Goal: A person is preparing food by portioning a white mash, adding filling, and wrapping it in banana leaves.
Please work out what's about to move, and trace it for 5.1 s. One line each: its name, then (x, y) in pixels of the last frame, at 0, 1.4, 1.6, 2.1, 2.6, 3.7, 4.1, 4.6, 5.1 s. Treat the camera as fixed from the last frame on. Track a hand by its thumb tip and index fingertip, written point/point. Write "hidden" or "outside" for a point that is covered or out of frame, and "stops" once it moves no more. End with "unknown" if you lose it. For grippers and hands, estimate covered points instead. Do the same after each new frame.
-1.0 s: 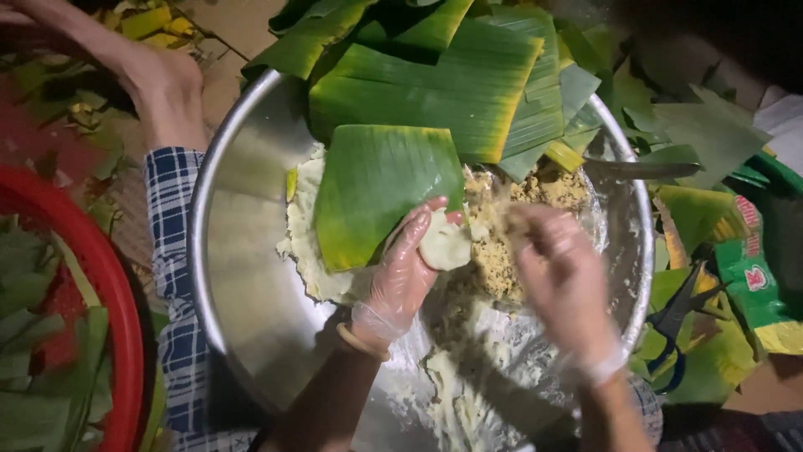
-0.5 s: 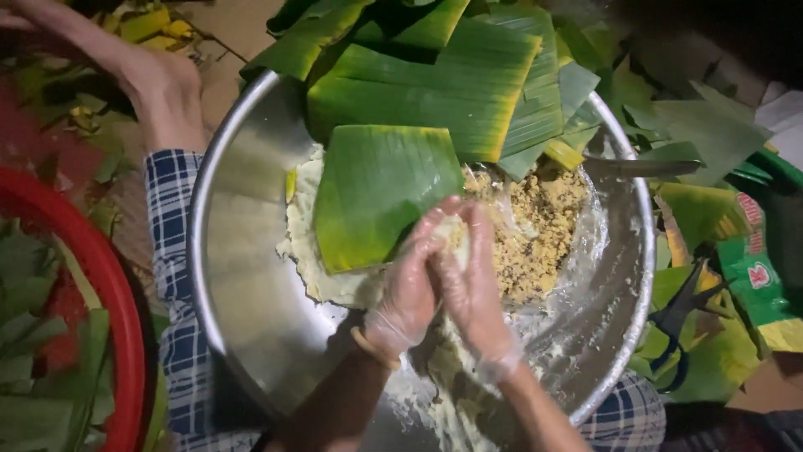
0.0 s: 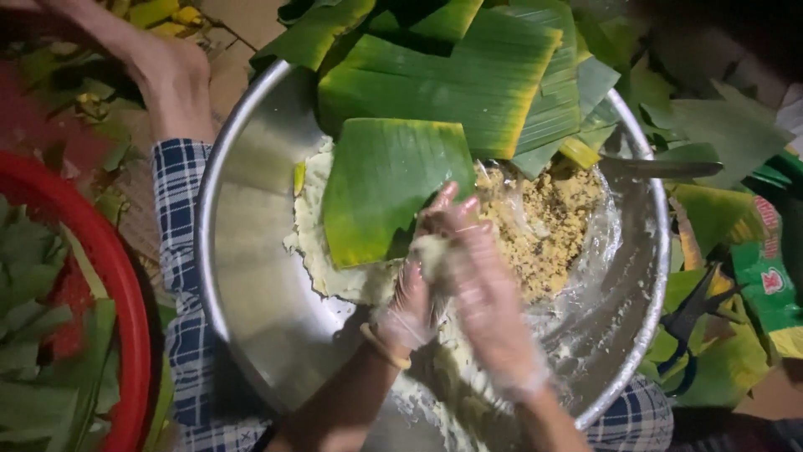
white dough portion: (432, 256) hidden hidden (424, 254) (440, 262) (438, 260) (449, 261) (448, 272) (447, 273)
left hand: (411, 222)/(447, 182) (426, 227)/(456, 203) (431, 224)/(456, 196) (420, 211)/(430, 178) (445, 219)/(448, 188) (422, 212)/(466, 191) (425, 220)/(474, 199) (426, 213)/(472, 196) (430, 215)/(470, 199)
right hand: (466, 248)/(458, 211) (427, 253)/(421, 205) (428, 259)/(425, 206) (427, 285)/(430, 257) (455, 281)/(449, 260) (434, 278)/(438, 228) (443, 275)/(436, 255) (456, 284)/(436, 262) (443, 284)/(430, 255)

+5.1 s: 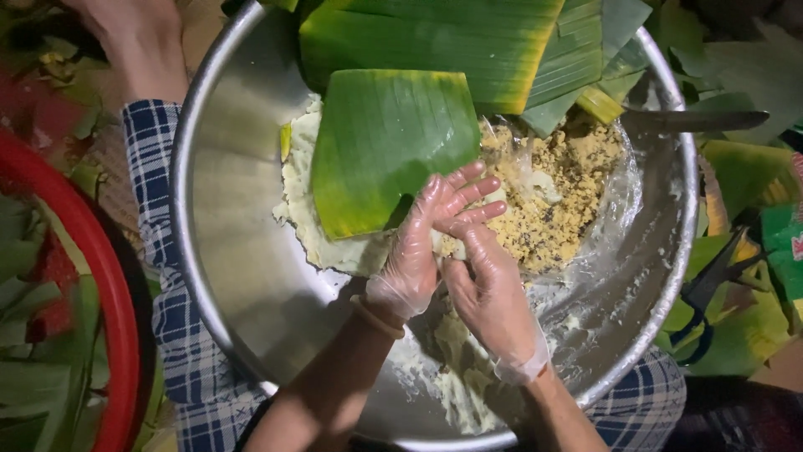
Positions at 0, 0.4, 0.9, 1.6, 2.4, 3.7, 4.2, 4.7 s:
white dough portion: (449, 245) (448, 243) (447, 241) (450, 240) (449, 242) (455, 202) (448, 200) (447, 210)
small scrap of white mash: hidden hidden hidden hidden hidden (460, 353) (460, 353) (432, 416)
left hand: (429, 182)/(475, 163) (434, 181)/(474, 163) (444, 182)/(478, 162) (450, 187)/(480, 163) (455, 189)/(481, 163) (469, 198)/(475, 178) (408, 159)/(453, 159) (446, 208)/(454, 161)
right hand: (445, 257)/(431, 225) (444, 256)/(432, 223) (449, 258)/(433, 221) (449, 257)/(435, 218) (449, 258)/(435, 222) (462, 232)/(464, 226) (452, 327)/(455, 321) (459, 405)/(428, 410)

